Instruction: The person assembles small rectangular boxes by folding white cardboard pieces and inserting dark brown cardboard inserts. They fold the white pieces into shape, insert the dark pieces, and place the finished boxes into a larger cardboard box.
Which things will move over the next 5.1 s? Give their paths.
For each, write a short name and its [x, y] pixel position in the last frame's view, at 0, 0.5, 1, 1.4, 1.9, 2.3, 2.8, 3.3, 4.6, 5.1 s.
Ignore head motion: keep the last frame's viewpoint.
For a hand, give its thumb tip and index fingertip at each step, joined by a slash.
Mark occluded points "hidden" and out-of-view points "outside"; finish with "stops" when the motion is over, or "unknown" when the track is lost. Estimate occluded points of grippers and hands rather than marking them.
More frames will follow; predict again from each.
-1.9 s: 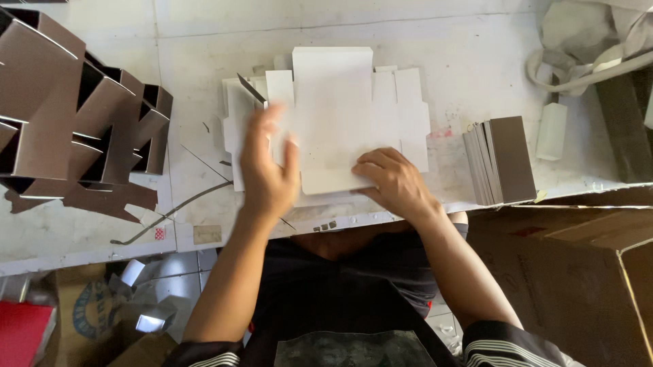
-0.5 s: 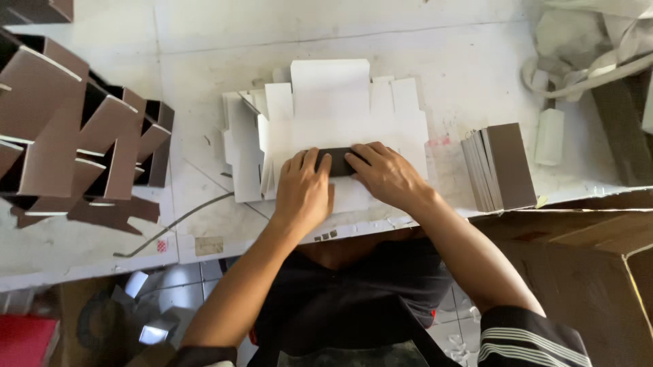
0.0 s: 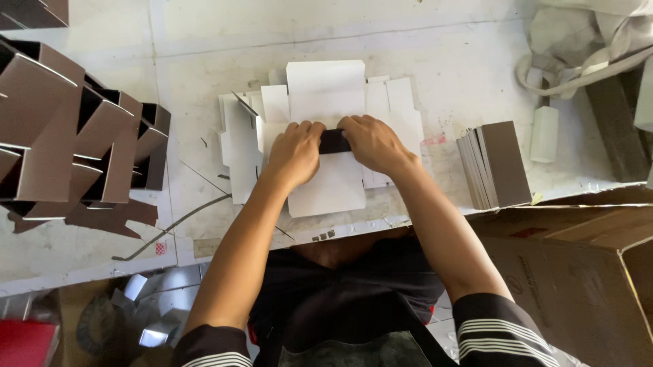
white and dark brown cardboard folding box: [329, 114] [340, 106] [324, 106] [318, 112] [320, 111] [321, 103] [336, 72] [301, 121] [313, 165] [314, 149]
left hand: [313, 143]/[320, 134] [294, 123]/[309, 125] [330, 177]/[339, 166] [327, 199]/[323, 179] [303, 157]/[296, 134] [313, 145]/[319, 129] [347, 187]/[323, 153] [265, 170]/[263, 162] [242, 213]/[277, 202] [247, 203]/[264, 188]
right hand: [346, 133]/[346, 134] [426, 148]/[402, 142] [342, 168]/[345, 151] [336, 176]/[343, 142] [340, 181]/[334, 160] [341, 139]/[338, 138] [369, 132]/[359, 128] [404, 137]/[439, 99] [381, 184]/[364, 178] [381, 159]/[387, 148]

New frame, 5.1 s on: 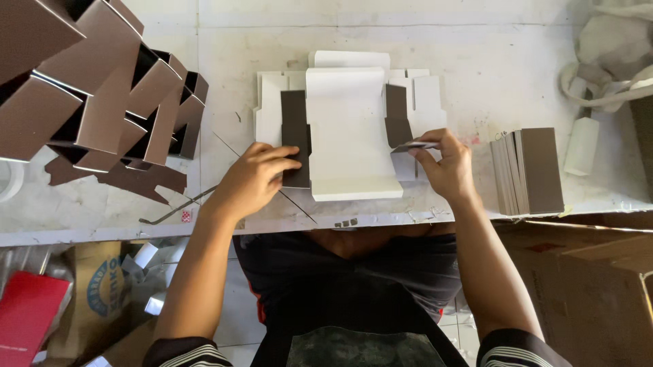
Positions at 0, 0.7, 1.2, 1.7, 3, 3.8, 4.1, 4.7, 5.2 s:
white and dark brown cardboard folding box: [349, 135] [357, 106] [411, 102] [432, 95] [394, 88] [375, 98] [375, 99] [396, 98] [356, 139]
left hand: [277, 180]/[296, 168] [303, 152]/[306, 138] [364, 190]/[352, 178] [412, 138]/[409, 131] [332, 139]/[328, 140] [356, 179]/[356, 153] [341, 170]/[346, 145] [374, 160]/[370, 148] [303, 148]/[290, 133]
right hand: [413, 152]/[422, 142] [428, 201]/[447, 193] [404, 173]/[406, 162] [438, 171]/[443, 149] [415, 173]/[430, 158] [357, 188]/[358, 178] [352, 190]/[356, 161] [386, 188]/[378, 164] [462, 134]/[454, 124]

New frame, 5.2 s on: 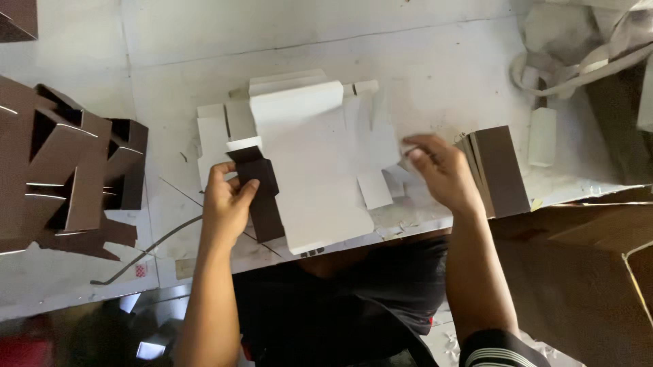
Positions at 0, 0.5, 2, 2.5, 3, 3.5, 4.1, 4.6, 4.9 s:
white and dark brown cardboard folding box: [309, 165] [304, 170] [322, 181] [321, 185] [322, 183] [311, 148] [296, 153] [306, 153] [303, 153]
left hand: [254, 183]/[239, 169] [235, 216]/[250, 198] [289, 230]/[298, 227] [258, 222]/[262, 177] [274, 205]/[268, 177] [276, 200]/[267, 170] [284, 203]/[291, 199] [295, 196]/[299, 206] [298, 197]/[302, 208]
right hand: [410, 150]/[402, 140] [379, 194]/[359, 181] [311, 242]/[311, 202] [322, 198]/[326, 200] [284, 224]/[295, 209] [284, 207]/[278, 195] [307, 211]/[314, 204] [317, 211]/[325, 192] [320, 213]/[325, 189]

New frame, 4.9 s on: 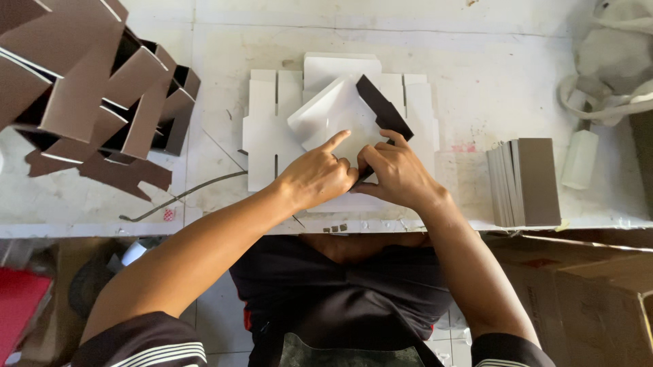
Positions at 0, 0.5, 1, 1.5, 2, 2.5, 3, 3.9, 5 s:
white and dark brown cardboard folding box: [350, 127] [350, 125] [351, 130] [353, 128] [354, 129] [355, 130] [358, 128] [343, 153] [350, 150]
left hand: [337, 170]/[339, 181] [341, 176]/[344, 180] [314, 168]/[327, 165] [339, 179]/[337, 174] [329, 173]/[333, 170] [329, 177]/[333, 171] [348, 199]/[338, 169] [319, 171]/[325, 167] [328, 193]/[329, 192]
right hand: [353, 191]/[364, 167] [354, 190]/[362, 162] [383, 189]/[385, 166] [361, 181]/[358, 171] [357, 181]/[358, 177] [366, 190]/[355, 179] [362, 186]/[357, 178] [395, 159]/[372, 151] [338, 207]/[345, 169]

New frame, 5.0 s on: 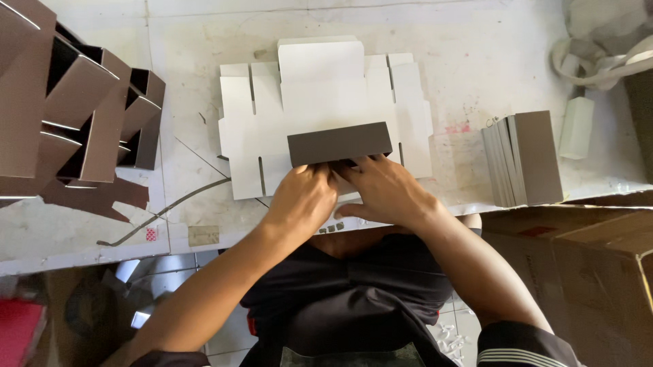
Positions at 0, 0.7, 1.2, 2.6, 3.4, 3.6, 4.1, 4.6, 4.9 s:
white and dark brown cardboard folding box: [339, 146] [340, 150] [338, 150] [348, 138] [347, 140] [346, 142] [322, 138] [315, 132] [310, 135]
left hand: [320, 193]/[321, 192] [308, 180]/[304, 149] [301, 178]/[301, 149] [325, 174]/[333, 177] [325, 187]/[333, 187] [334, 194]/[345, 182] [311, 171]/[318, 161] [325, 173]/[324, 169] [319, 176]/[320, 168]
right hand: [332, 209]/[336, 167] [351, 162]/[355, 178] [308, 200]/[312, 171] [342, 190]/[348, 171] [344, 194]/[344, 162] [348, 191]/[348, 163] [354, 182]/[353, 165] [340, 170]/[339, 166] [341, 166]/[342, 173]

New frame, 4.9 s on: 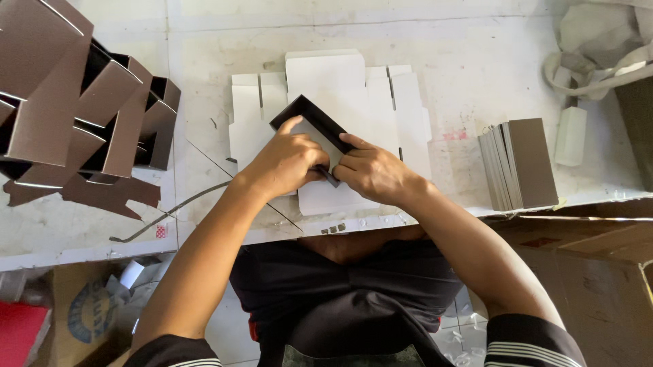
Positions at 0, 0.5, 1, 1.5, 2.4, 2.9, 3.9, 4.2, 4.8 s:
white and dark brown cardboard folding box: [314, 139] [318, 141] [320, 140] [327, 134] [348, 175] [348, 162] [347, 161] [348, 160] [338, 157]
left hand: [323, 178]/[324, 170] [322, 177]/[323, 171] [322, 176]/[323, 170] [320, 172]/[328, 151] [345, 209]/[313, 146] [333, 190]/[315, 155] [368, 298]/[371, 287] [369, 320]/[375, 311] [363, 327]/[365, 327]
right hand: [343, 168]/[344, 175] [353, 183]/[341, 177] [353, 193]/[343, 182] [336, 177]/[344, 172] [372, 210]/[384, 141] [387, 179]/[388, 174] [392, 173]/[388, 179] [392, 173]/[387, 177] [378, 182]/[378, 172]

